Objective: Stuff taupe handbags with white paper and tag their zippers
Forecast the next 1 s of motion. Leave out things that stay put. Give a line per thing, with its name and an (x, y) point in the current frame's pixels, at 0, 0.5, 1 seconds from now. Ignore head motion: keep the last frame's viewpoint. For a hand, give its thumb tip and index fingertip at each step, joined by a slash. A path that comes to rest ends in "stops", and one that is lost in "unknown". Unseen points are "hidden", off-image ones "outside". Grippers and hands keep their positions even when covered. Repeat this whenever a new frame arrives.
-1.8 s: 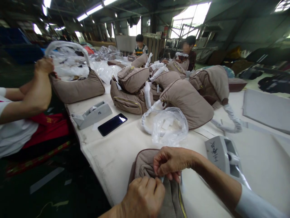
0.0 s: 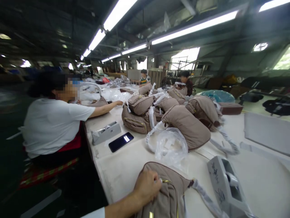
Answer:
taupe handbag with gold zippers: (163, 194) (151, 127) (144, 91)
small white paper slip: (159, 180) (152, 160) hidden

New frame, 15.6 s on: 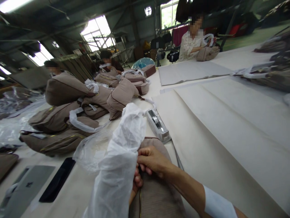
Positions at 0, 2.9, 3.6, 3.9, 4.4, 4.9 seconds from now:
taupe handbag with gold zippers: (156, 188) (157, 185) (149, 180) (137, 184) (124, 172) (124, 163)
clear plastic bag of paper slips: (91, 151) (91, 151) (91, 151) (91, 151) (91, 151) (105, 148)
small white paper slip: (137, 159) (137, 165) hidden hidden hidden hidden
left hand: (135, 165)/(135, 165) (138, 160)/(139, 162) (116, 173)/(121, 164) (115, 179)/(120, 176) (107, 186)/(113, 184) (106, 177)/(113, 176)
right hand: (138, 162)/(138, 164) (145, 144)/(140, 138) (153, 139)/(152, 136) unknown

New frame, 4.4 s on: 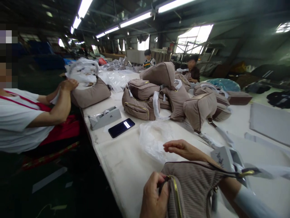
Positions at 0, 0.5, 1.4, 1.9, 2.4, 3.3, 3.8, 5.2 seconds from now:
taupe handbag with gold zippers: (190, 191) (188, 179) (207, 192) (201, 201) (204, 200) (210, 198) outside outside
clear plastic bag of paper slips: (156, 139) (161, 138) (162, 139) (166, 139) (166, 142) (166, 137) stops
small white paper slip: hidden hidden hidden hidden hidden (160, 141) (166, 178) (185, 174)
left hand: (166, 180)/(167, 184) (163, 169)/(164, 173) (170, 139)/(168, 138) (164, 133)/(165, 132) (166, 134)/(168, 136) (164, 140)/(165, 142) (169, 177)/(165, 179) (191, 173)/(188, 174)
right hand: (170, 150)/(165, 148) (169, 144)/(169, 147) (191, 158)/(185, 160) (217, 153)/(214, 158) unknown

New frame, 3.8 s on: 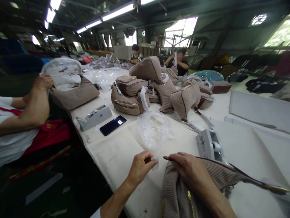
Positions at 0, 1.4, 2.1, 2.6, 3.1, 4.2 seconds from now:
taupe handbag with gold zippers: (195, 188) (192, 188) (189, 186) (191, 185) (189, 183) (188, 184)
small white paper slip: (155, 162) (170, 156) (172, 157) (172, 156) (169, 154) (169, 159)
left hand: (157, 161)/(154, 163) (175, 154)/(173, 156) (173, 158)/(172, 159) (172, 159)/(173, 159) (173, 159)/(174, 152) (169, 154)/(169, 154)
right hand: (174, 160)/(168, 160) (175, 159)/(171, 144) (179, 158)/(173, 149) (176, 157)/(172, 155) (176, 158)/(176, 162) (177, 152)/(171, 151)

